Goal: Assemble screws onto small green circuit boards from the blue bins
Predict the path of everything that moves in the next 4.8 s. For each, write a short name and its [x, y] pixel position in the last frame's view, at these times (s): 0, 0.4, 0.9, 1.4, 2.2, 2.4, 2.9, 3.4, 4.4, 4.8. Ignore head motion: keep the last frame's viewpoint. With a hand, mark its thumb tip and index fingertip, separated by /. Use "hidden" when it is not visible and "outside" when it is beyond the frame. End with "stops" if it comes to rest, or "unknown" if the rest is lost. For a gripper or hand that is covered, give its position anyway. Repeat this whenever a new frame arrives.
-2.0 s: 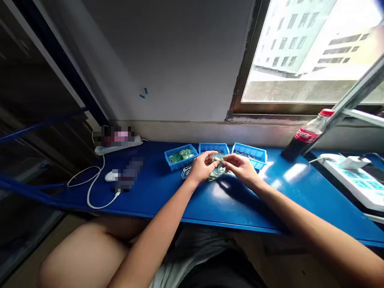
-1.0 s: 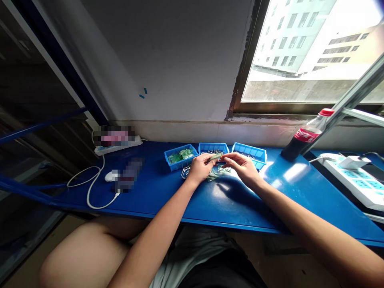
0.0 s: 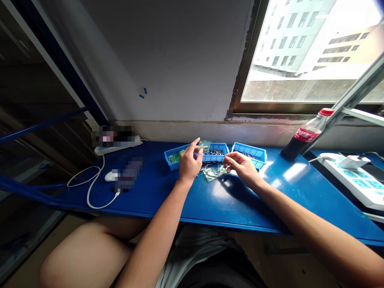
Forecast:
small green circuit board: [203, 146] [188, 151] hidden hidden hidden hidden hidden hidden hidden hidden
small green circuit board: [212, 172] [212, 172] [207, 172] [214, 164] [215, 159] [215, 160] [217, 159] [218, 162] [217, 155] [215, 157]
left hand: [202, 150]/[200, 139] [183, 153]/[187, 150] [198, 153]/[203, 149] [217, 169]/[220, 161] [217, 166]/[215, 157] [217, 167]/[214, 156] [218, 165]/[217, 156] [222, 170]/[223, 160] [221, 162]/[219, 151] [217, 162]/[217, 158]
right hand: [226, 158]/[225, 159] [220, 167]/[218, 167] [213, 181]/[208, 177] [221, 164]/[221, 165] [221, 164]/[221, 160] [219, 165]/[219, 162] [222, 163]/[222, 161] [224, 160]/[223, 154] [226, 159]/[230, 158] [222, 165]/[223, 159]

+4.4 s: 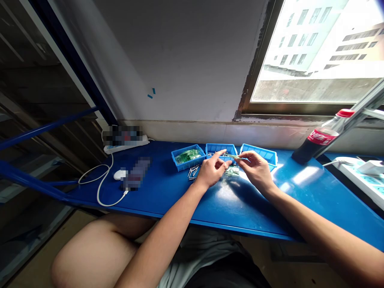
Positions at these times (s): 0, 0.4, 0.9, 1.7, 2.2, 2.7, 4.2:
right hand: [237, 160]/[240, 159] [232, 166]/[233, 160] [235, 161]/[235, 160] [232, 164]/[230, 162] [235, 161]/[235, 160] [234, 162]/[230, 163] [233, 162]/[232, 161]

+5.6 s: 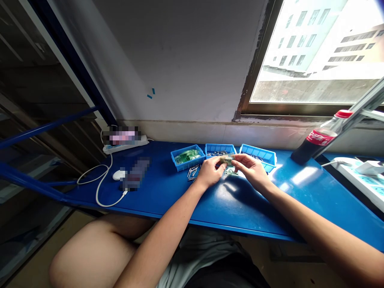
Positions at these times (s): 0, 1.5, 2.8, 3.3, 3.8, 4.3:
left hand: [227, 165]/[230, 159] [227, 165]/[228, 154] [227, 164]/[226, 152] [233, 168]/[231, 157] [228, 164]/[228, 155] [225, 163]/[225, 155]

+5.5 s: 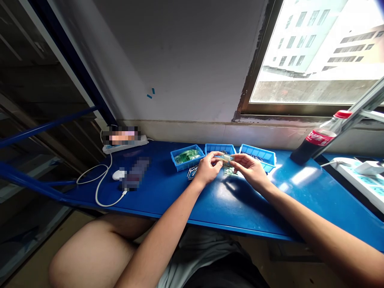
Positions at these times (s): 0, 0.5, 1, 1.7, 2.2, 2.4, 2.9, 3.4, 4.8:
small green circuit board: [224, 158] [229, 161] [226, 159] [226, 160] [198, 148] hidden hidden hidden hidden
small green circuit board: [230, 170] [230, 170] [230, 170] [230, 170] [230, 170] [230, 170] [234, 171] [228, 166] [228, 162]
left hand: [222, 163]/[224, 156] [221, 163]/[226, 163] [233, 167]/[230, 160] [225, 162]/[223, 157] [200, 152]/[210, 146] [197, 154]/[202, 152] [200, 153]/[201, 154] [231, 169]/[232, 157] [228, 168]/[226, 159]
right hand: [231, 164]/[231, 158] [237, 161]/[235, 162] [235, 164]/[232, 166] [233, 162]/[233, 157] [234, 161]/[232, 158] [230, 166]/[229, 165] [230, 173]/[225, 170] [232, 165]/[231, 162] [232, 163]/[231, 160]

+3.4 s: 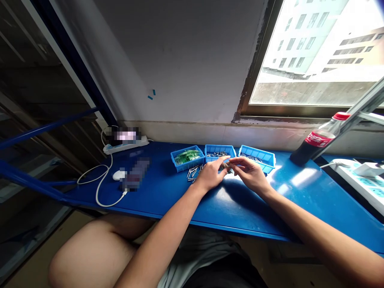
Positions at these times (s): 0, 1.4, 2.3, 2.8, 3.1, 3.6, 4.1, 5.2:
small green circuit board: [227, 166] [227, 163] [229, 162] [224, 162] [224, 160] [225, 161] [233, 159] [235, 159]
left hand: [230, 169]/[232, 158] [228, 169]/[226, 159] [227, 166]/[224, 157] [232, 169]/[230, 161] [227, 166]/[226, 159] [227, 167]/[225, 156] [229, 165]/[228, 162] [227, 165]/[227, 162]

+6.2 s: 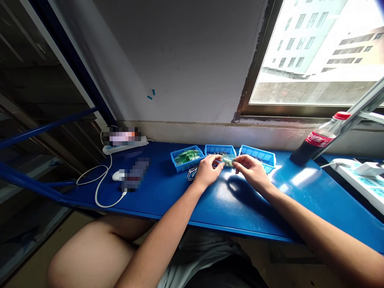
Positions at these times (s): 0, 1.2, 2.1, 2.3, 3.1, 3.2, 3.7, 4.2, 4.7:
left hand: [223, 164]/[224, 159] [225, 164]/[226, 159] [225, 164]/[224, 160] [225, 163]/[227, 159] [228, 166]/[228, 161] [229, 167]/[228, 159] [232, 171]/[233, 161] [232, 171]/[232, 161] [224, 165]/[227, 157]

